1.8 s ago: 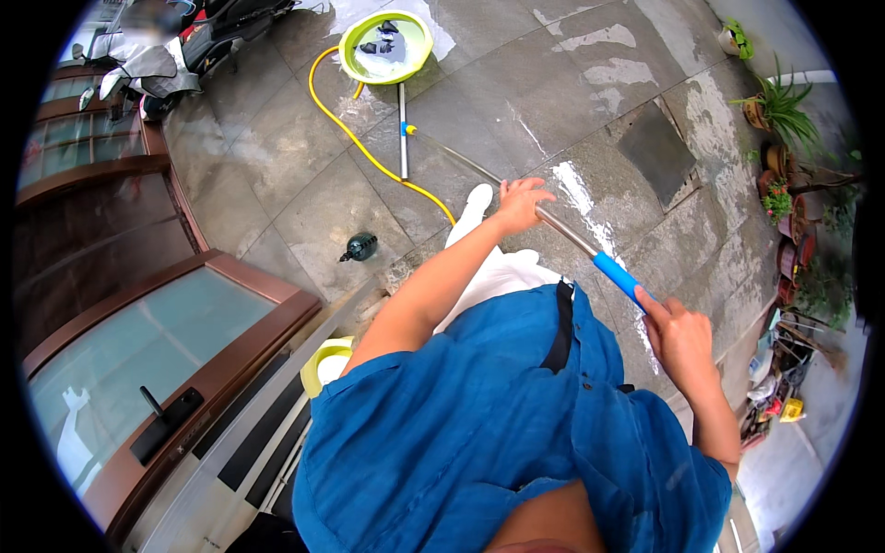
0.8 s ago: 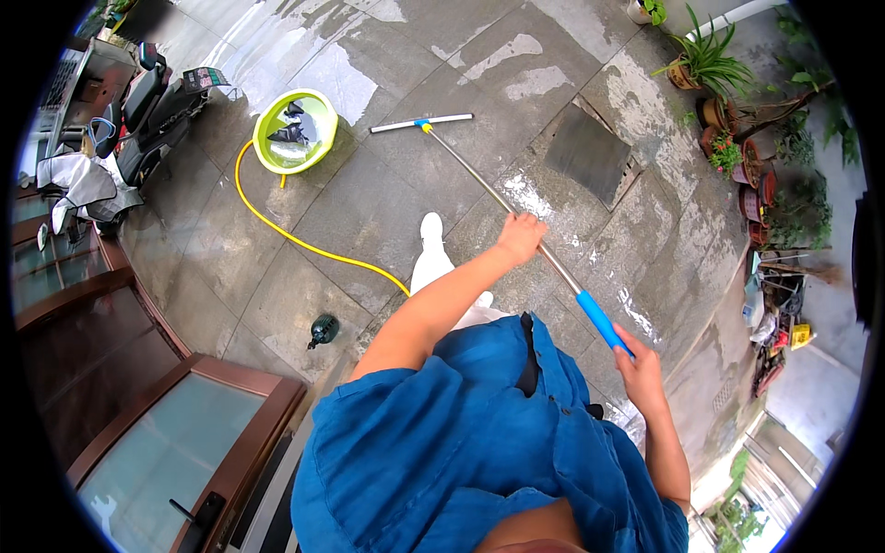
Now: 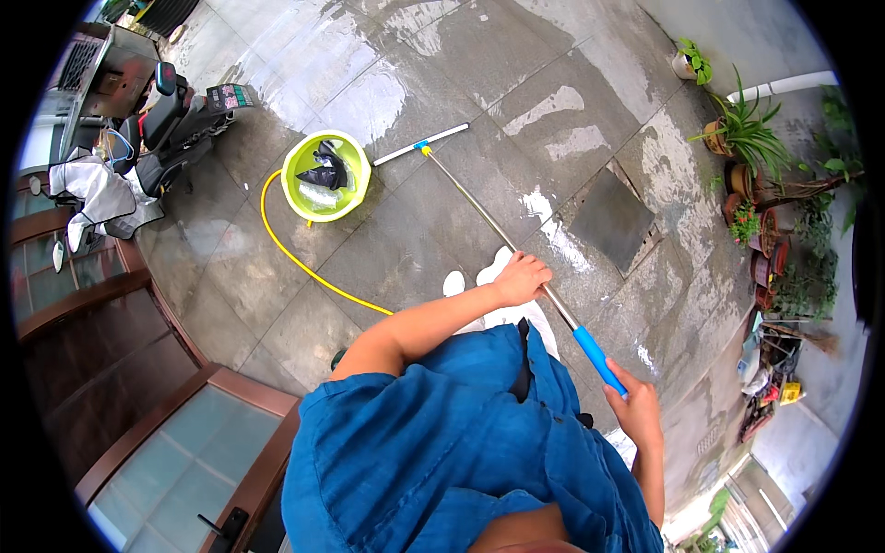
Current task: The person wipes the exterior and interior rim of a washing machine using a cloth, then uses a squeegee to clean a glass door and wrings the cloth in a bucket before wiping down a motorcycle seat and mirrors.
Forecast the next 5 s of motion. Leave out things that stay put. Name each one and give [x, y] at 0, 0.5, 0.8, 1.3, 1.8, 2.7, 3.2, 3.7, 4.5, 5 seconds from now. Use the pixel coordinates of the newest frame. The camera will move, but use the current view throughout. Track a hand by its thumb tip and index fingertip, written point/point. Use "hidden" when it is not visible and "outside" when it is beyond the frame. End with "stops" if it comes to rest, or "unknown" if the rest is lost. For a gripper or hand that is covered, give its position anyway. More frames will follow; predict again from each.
long squeegee with blue grip: [512, 249] [414, 127] [407, 124] [320, 95] [301, 140] [320, 39] outside outside outside outside
yellow garden hose: [311, 274] [311, 274] [311, 274] [311, 274] [254, 221] [243, 133] [307, 248] stops
left hand: [537, 289]/[540, 280] [435, 148]/[431, 133] [439, 134]/[434, 121] [346, 76]/[337, 72] [305, 124]/[299, 130] [333, 13]/[332, 18] outside outside outside outside
right hand: [606, 385]/[611, 359] [517, 178]/[504, 151] [527, 135]/[509, 115] [418, 3]/[388, 1] [299, 18]/[293, 26] outside outside outside outside outside

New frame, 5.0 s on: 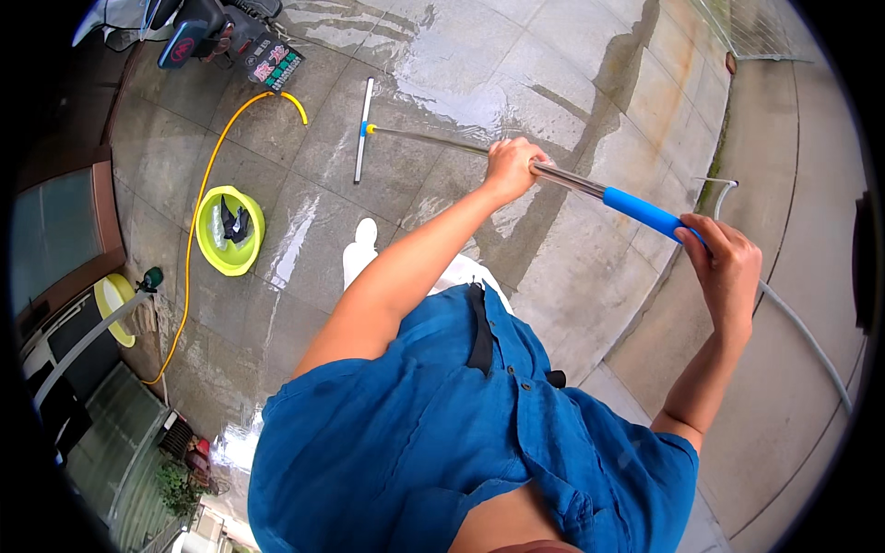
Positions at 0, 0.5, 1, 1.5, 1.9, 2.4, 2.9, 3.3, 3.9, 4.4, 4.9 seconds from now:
long squeegee with blue grip: [526, 165] [556, 154] [421, 226] [509, 147] [432, 140] [312, 69] outside [248, 26] stops
dark navy cloth: [235, 223] [235, 223] [235, 223] [235, 223] [235, 223] [235, 223] [235, 223] [235, 223] [235, 223] [251, 211] [251, 217]
light grey patterned cloth: [217, 227] [217, 227] [217, 227] [217, 227] [217, 227] [217, 227] [217, 227] [217, 227] [217, 227] [217, 227] [235, 215]
left hand: [549, 165]/[540, 163] [568, 163]/[569, 161] [433, 222]/[431, 220] [526, 163]/[517, 159] [430, 155]/[431, 137] [300, 110]/[292, 91] [237, 218]/[239, 219] [256, 264]/[259, 268] [242, 238]/[228, 238] [247, 223]/[251, 225] [234, 219]/[245, 224]
right hand: [681, 233]/[691, 225] [710, 233]/[716, 225] [534, 221]/[541, 211] [559, 327]/[561, 310] [345, 317]/[314, 310] [202, 87]/[207, 69] [158, 16]/outside [172, 46]/[178, 29] [236, 211]/[230, 200] [245, 209]/[256, 212] [250, 208]/[249, 214]

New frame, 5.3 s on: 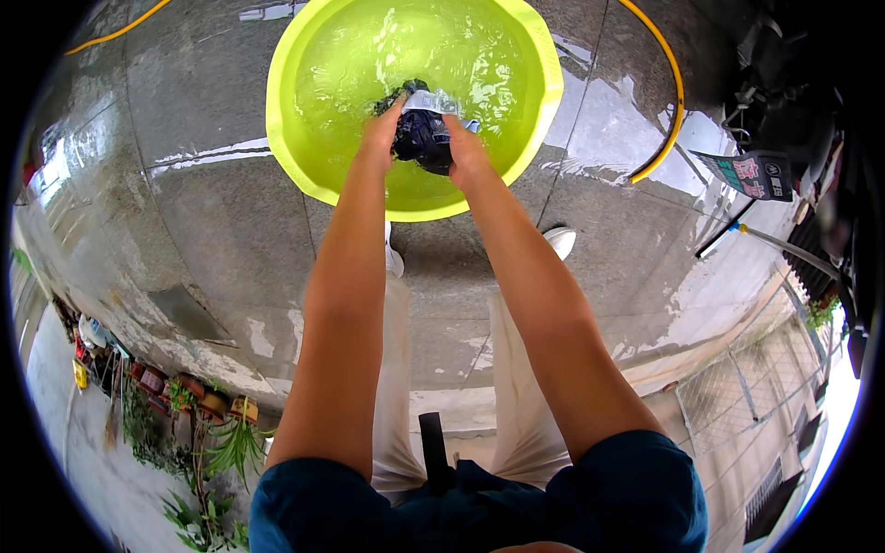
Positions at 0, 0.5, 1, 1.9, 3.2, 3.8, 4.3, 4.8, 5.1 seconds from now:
dark navy cloth: [420, 135] [474, 168] [287, 319] hidden hidden hidden hidden hidden hidden
light grey patterned cloth: [431, 104] [501, 149] hidden hidden hidden hidden hidden hidden hidden
left hand: [403, 98]/[398, 112] [443, 112]/[457, 112] [169, 140]/[294, 69] unknown
right hand: [444, 114]/[438, 118] [487, 116]/[455, 109] [253, 485]/[192, 507] unknown

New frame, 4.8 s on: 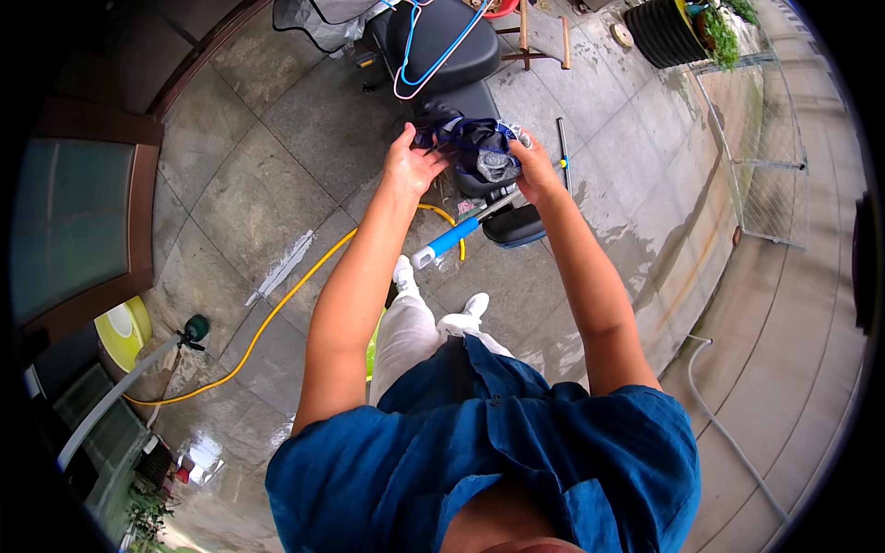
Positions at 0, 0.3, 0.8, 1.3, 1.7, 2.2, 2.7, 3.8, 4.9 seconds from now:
dark navy cloth: [459, 138] [438, 139] [390, 130] [387, 134] [359, 160] [390, 128] [427, 125] [519, 133] [476, 77]
light grey patterned cloth: [495, 160] [475, 148] [435, 151] [467, 138] [494, 138] [489, 146] [488, 147] hidden [442, 147]
left hand: [409, 120]/[434, 126] [405, 128]/[427, 123] [364, 139]/[391, 123] [352, 131]/[368, 110] [312, 157]/[325, 140] [373, 123]/[380, 116] [440, 131]/[435, 127] [524, 133]/[523, 118] [451, 151]/[431, 121]
right hand: [505, 142]/[499, 127] [468, 172]/[482, 132] [452, 172]/[451, 155] [469, 139]/[478, 137] [511, 128]/[520, 122] [482, 175]/[477, 147] [479, 175]/[473, 145] [529, 111]/[491, 104] [491, 65]/[475, 62]

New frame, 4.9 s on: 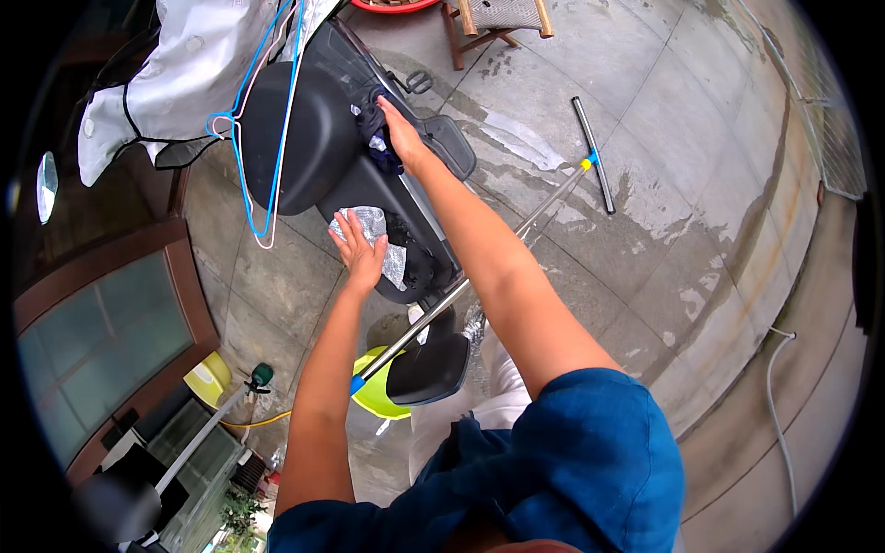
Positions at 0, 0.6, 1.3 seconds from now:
dark navy cloth: [378, 131] [412, 224] [422, 219]
right hand: [386, 109]/[374, 106] [420, 238]/[415, 204] [418, 217]/[413, 201]

